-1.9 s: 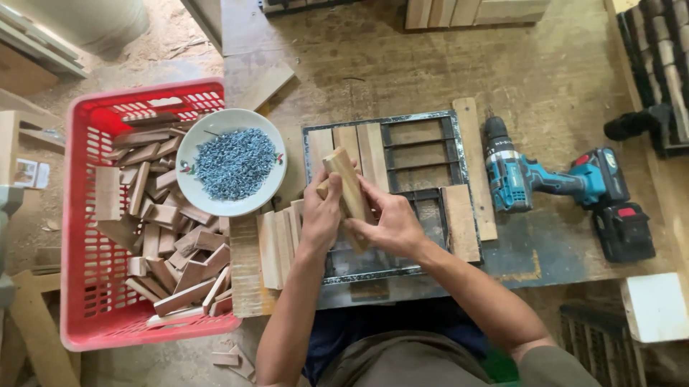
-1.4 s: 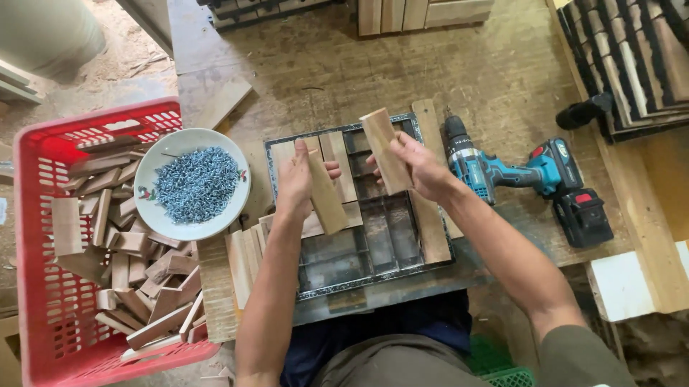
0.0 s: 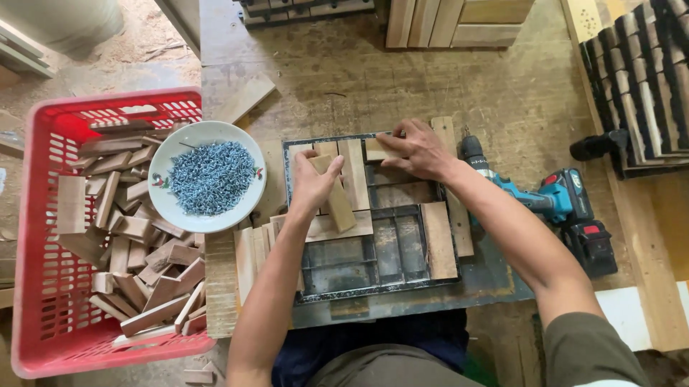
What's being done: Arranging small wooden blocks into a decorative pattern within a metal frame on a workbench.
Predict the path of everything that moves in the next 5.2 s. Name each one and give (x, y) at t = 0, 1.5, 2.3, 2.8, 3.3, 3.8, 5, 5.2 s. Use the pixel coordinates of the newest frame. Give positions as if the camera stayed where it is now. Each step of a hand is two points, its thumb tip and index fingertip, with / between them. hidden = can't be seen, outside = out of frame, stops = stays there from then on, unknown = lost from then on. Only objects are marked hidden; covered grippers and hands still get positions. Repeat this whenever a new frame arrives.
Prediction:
right hand: (382, 166)/(377, 138) (404, 171)/(408, 125) (403, 159)/(403, 134) (369, 163)/(359, 139) (371, 160)/(365, 146) (370, 161)/(365, 147) (372, 164)/(359, 142) (383, 162)/(369, 136)

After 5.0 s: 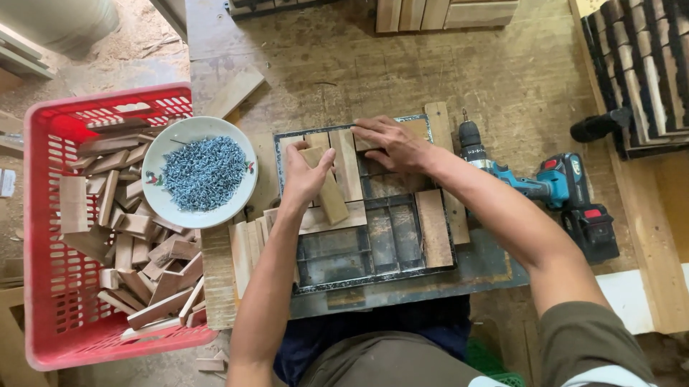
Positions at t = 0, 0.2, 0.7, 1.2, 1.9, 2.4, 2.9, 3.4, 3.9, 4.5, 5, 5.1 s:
two-tone wooden block: (391, 134) (387, 136) (382, 151) (383, 154) (390, 159) stops
tan wooden block: (326, 187) (327, 187) (326, 186) (327, 187) (326, 187) (327, 187) (327, 188) (329, 165) (384, 128) (387, 135) stops
pale streaked wooden block: hidden hidden hidden hidden hidden hidden hidden hidden hidden (289, 251) (293, 240) (305, 226)
left hand: (336, 148)/(310, 145) (337, 150)/(308, 144) (334, 149)/(308, 144) (335, 149)/(308, 144) (334, 149)/(308, 144) (336, 150)/(310, 144) (335, 151)/(311, 146) (308, 138)/(315, 127) (320, 232)/(301, 206) (301, 240)/(285, 212) (316, 211)/(298, 209) (304, 186)/(295, 193)
right hand: (365, 152)/(351, 131) (377, 149)/(361, 124) (373, 166)/(355, 146) (372, 169)/(356, 153) (380, 173)/(362, 158) (371, 175)/(355, 152) (368, 137)/(368, 94) (337, 169)/(329, 169) (393, 141)/(379, 118) (384, 146)/(372, 128) (419, 129)/(416, 114) (403, 140)/(400, 117)

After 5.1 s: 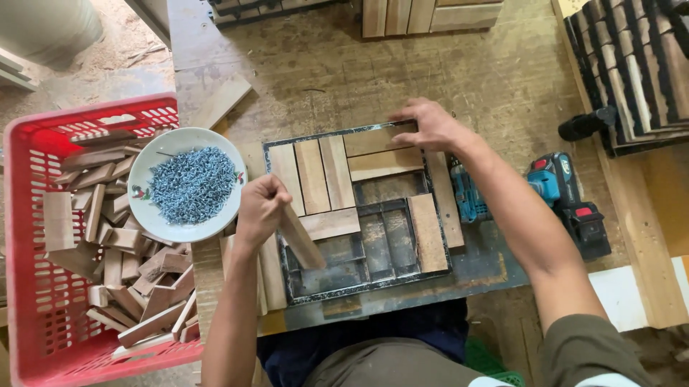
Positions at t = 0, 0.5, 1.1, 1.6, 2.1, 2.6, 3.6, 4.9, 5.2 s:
tan wooden block: (380, 139) (378, 106) (377, 135) (376, 138) (376, 139) (376, 138) (386, 188) stops
pale streaked wooden block: (298, 234) (314, 205) (311, 204) (312, 204) (313, 203) (313, 204) (317, 213) stops
left hand: (296, 193)/(287, 200) (325, 164)/(298, 151) (340, 226)/(301, 161) (336, 224)/(298, 161) (334, 224)/(297, 161) (334, 224)/(300, 163) (327, 243)/(321, 200) stops
right hand: (395, 143)/(391, 121) (378, 95)/(377, 89) (370, 150)/(356, 138) (370, 148)/(356, 142) (358, 155)/(343, 141) (356, 141)/(358, 129) (370, 203)/(369, 185) stops

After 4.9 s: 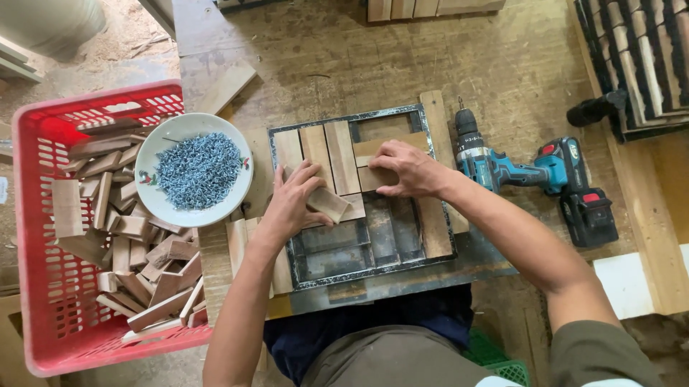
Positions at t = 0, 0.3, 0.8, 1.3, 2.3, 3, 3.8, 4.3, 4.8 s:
pale streaked wooden block: (322, 201) (323, 201) (325, 201) (325, 202) (325, 200) (328, 201) (326, 200) (377, 214) (418, 220)
light brown wooden block: (252, 228) (252, 228) (252, 228) (252, 228) (252, 228) (252, 228) (252, 228) (252, 228) (261, 243)
left hand: (335, 230)/(325, 188) (335, 231)/(327, 188) (336, 231)/(327, 189) (336, 231)/(327, 188) (334, 228)/(324, 186) (337, 230)/(327, 188) (334, 228)/(326, 186) (375, 242)/(373, 186) (299, 249)/(245, 218)
right hand: (379, 189)/(370, 167) (377, 190)/(373, 169) (436, 110)/(423, 92) (420, 136)/(419, 126) (414, 205)/(427, 192) (414, 206)/(426, 195) (385, 178)/(396, 134) (377, 202)/(358, 188) (414, 232)/(411, 212)

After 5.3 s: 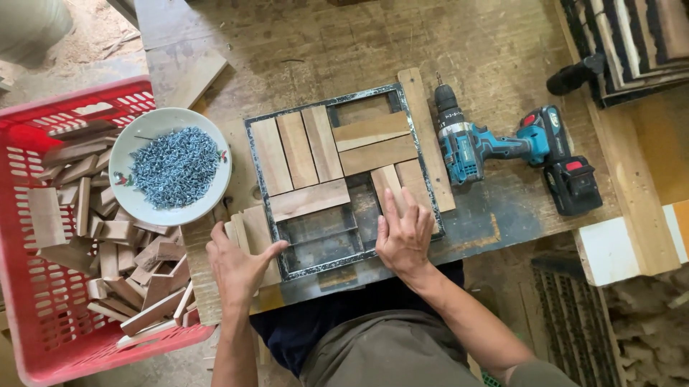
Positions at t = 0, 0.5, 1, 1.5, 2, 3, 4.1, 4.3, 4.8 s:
light brown wooden block: (243, 239) (248, 250) (245, 253) (295, 242) (368, 210) (367, 209) (369, 216) stops
yellowish wooden block: (234, 241) (238, 251) (234, 254) (277, 242) (306, 232) (293, 242) (289, 207) (307, 183) (323, 191)
left hand: (287, 243)/(218, 222) (261, 238)/(231, 234) (259, 234)/(230, 234) (307, 223)/(286, 215) (280, 195)/(293, 190) (264, 208)/(291, 190) (269, 182)/(264, 162) (272, 168)/(279, 170) (288, 194)/(290, 182)
right hand: (384, 215)/(385, 190) (358, 236)/(384, 186) (359, 240)/(386, 195) (337, 258)/(330, 219) (383, 200)/(367, 187) (336, 240)/(362, 194) (477, 88)/(547, 70) (349, 197)/(343, 168) (349, 178)/(338, 185)

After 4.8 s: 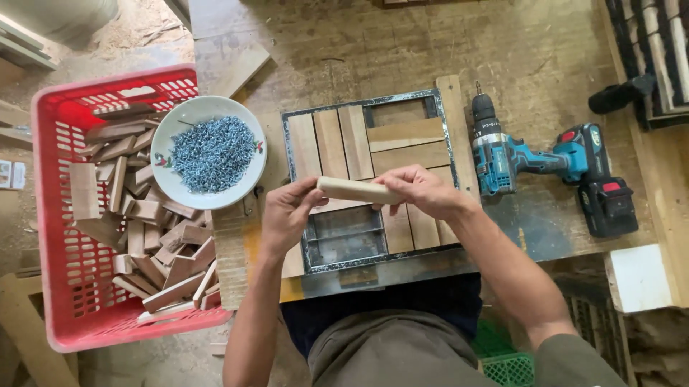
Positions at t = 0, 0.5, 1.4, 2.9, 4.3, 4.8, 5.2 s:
yellowish wooden block: (361, 190) (379, 166) (400, 108) (402, 111) (398, 115) stops
wooden block with a knot: (291, 259) (291, 259) (291, 259) (291, 259) (330, 231) (327, 246) (327, 253)
left hand: (320, 190)/(323, 179) (383, 178)/(348, 125) (361, 134)/(356, 113) (360, 129)/(343, 93) (332, 218)/(318, 190) (328, 220)/(313, 197) (318, 216)/(314, 198)
right hand: (382, 179)/(369, 186) (388, 160)/(377, 158) (400, 128)/(389, 117) (438, 108)/(436, 109) (342, 235)/(336, 199) (351, 227)/(342, 230) (361, 220)/(341, 241)

